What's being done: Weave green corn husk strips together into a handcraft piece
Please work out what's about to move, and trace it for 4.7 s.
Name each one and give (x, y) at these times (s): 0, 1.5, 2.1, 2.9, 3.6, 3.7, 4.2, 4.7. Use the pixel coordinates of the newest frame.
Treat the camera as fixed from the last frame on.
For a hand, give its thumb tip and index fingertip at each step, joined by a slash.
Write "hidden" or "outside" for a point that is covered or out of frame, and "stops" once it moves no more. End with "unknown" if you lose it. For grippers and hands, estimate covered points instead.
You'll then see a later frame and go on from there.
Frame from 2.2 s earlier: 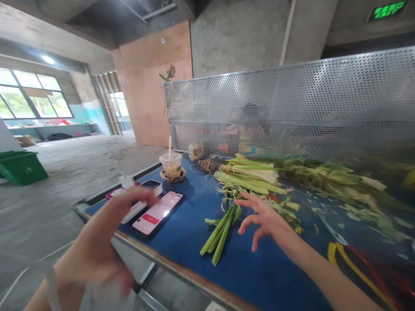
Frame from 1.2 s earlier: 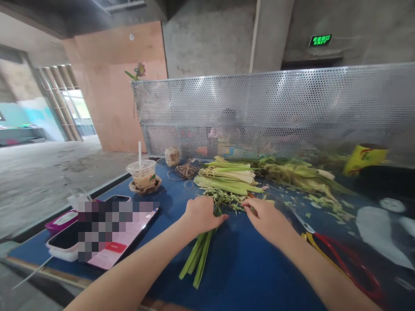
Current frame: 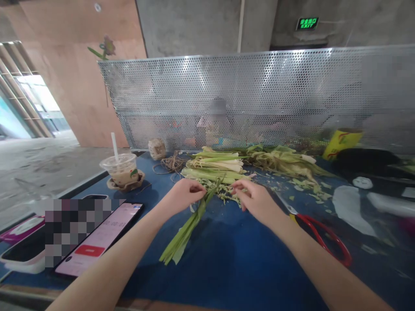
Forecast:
tied bunch of green corn husk strips: (193, 219) (239, 189) (239, 181) (226, 190) (226, 190) (228, 190) (228, 184) (222, 199)
left hand: (265, 193)/(268, 197) (285, 192)/(278, 189) (278, 219)/(296, 232) (280, 193)/(278, 195) (273, 181)/(273, 189) (273, 181)/(274, 188) (277, 186)/(279, 182) (284, 193)/(278, 179)
right hand: (300, 189)/(294, 188) (286, 197)/(286, 195) (289, 194)/(293, 189) (287, 203)/(285, 200) (297, 193)/(289, 194) (299, 192)/(291, 193) (294, 192)/(292, 199) (285, 202)/(287, 216)

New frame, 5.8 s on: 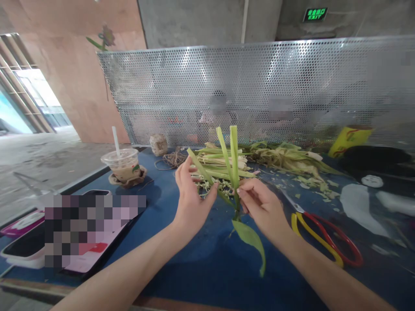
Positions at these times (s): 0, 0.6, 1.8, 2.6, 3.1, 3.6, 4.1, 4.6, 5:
tied bunch of green corn husk strips: (233, 188) (226, 191) (233, 188) (234, 191) (234, 197) (232, 200) (230, 202) (229, 191) (236, 197)
left hand: (278, 182)/(258, 156) (288, 193)/(281, 190) (288, 191)/(291, 195) (301, 199)/(293, 195) (290, 188)/(287, 189) (290, 188)/(279, 195) (291, 185)/(285, 194) (295, 193)/(288, 192) (297, 199)/(295, 200)
right hand: (302, 188)/(305, 198) (297, 200)/(297, 209) (302, 195)/(300, 197) (297, 197)/(298, 200) (307, 186)/(300, 191) (303, 189)/(297, 194) (304, 194)/(303, 184) (296, 196)/(296, 189) (301, 191)/(300, 193)

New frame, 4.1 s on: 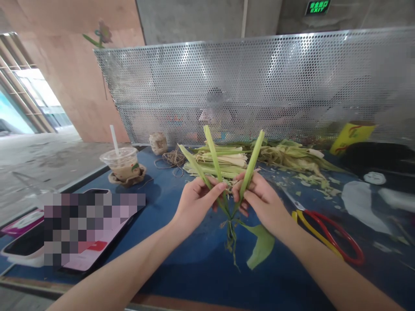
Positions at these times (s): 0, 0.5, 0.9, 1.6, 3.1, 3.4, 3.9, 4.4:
tied bunch of green corn husk strips: (228, 200) (227, 190) (235, 195) (234, 195) (238, 197) (239, 201) (242, 199) (240, 191)
left hand: (289, 182)/(284, 192) (294, 191)/(286, 190) (296, 196)/(294, 198) (293, 193)/(289, 194) (281, 193)/(285, 198) (302, 206)/(299, 199) (308, 206)/(313, 219) (299, 201)/(302, 209)
right hand: (303, 192)/(302, 181) (295, 194)/(295, 187) (300, 188)/(299, 191) (302, 185)/(304, 185) (313, 186)/(310, 185) (315, 183)/(314, 184) (309, 187)/(311, 184) (301, 184)/(301, 190)

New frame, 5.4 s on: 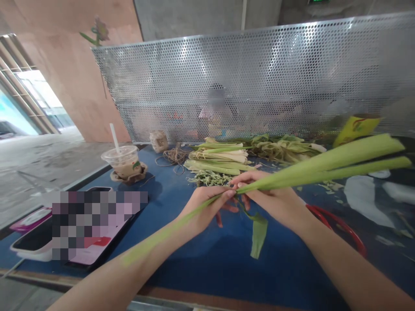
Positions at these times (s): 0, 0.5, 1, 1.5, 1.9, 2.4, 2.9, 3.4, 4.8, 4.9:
tied bunch of green corn husk strips: (239, 191) (233, 184) (239, 192) (227, 186) (221, 181) (222, 182) (228, 185) (229, 188) (220, 197) (221, 196)
left hand: (298, 192)/(306, 195) (294, 189)/(302, 193) (305, 198)/(306, 208) (293, 183)/(299, 188) (285, 175)/(289, 176) (287, 178)/(290, 175) (291, 183)/(292, 180) (288, 185)/(291, 184) (287, 178)/(280, 185) (287, 178)/(278, 186)
right hand: (303, 186)/(294, 185) (300, 183)/(297, 182) (302, 181)/(302, 197) (296, 183)/(297, 185) (313, 168)/(311, 171) (317, 165)/(310, 163) (313, 185)/(316, 181) (307, 185)/(307, 180) (288, 212)/(301, 219) (291, 207)/(305, 220)

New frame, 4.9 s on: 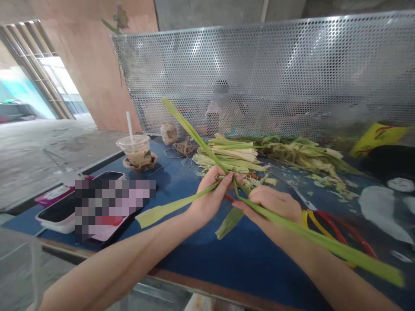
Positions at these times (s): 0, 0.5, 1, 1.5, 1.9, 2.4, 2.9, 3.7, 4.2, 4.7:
tied bunch of green corn husk strips: (234, 184) (238, 180) (242, 183) (245, 186) (243, 184) (238, 184) (235, 181) (225, 179) (232, 183) (237, 189)
left hand: (299, 173)/(289, 180) (306, 179)/(296, 184) (310, 187)/(307, 189) (315, 189)/(311, 196) (314, 199)/(307, 189) (312, 188)/(305, 192) (308, 181)/(304, 189) (299, 173)/(292, 183) (302, 185)/(295, 187) (304, 192)/(299, 194)
right hand: (301, 201)/(315, 216) (325, 172)/(323, 190) (312, 180)/(308, 171) (312, 178)/(311, 175) (317, 170)/(324, 180) (312, 178)/(314, 181) (315, 172)/(314, 183) (302, 203)/(290, 200) (318, 176)/(315, 177) (325, 178)/(316, 178)

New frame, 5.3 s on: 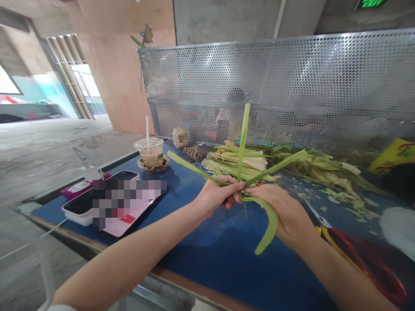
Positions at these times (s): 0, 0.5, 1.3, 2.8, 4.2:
left hand: (309, 182)/(301, 192) (309, 180)/(300, 191) (309, 183)/(301, 192) (313, 186)/(308, 190) (306, 190)/(303, 190)
right hand: (324, 206)/(311, 195) (325, 217)/(303, 203) (312, 197)/(309, 198) (324, 205)/(316, 203) (342, 208)/(333, 201)

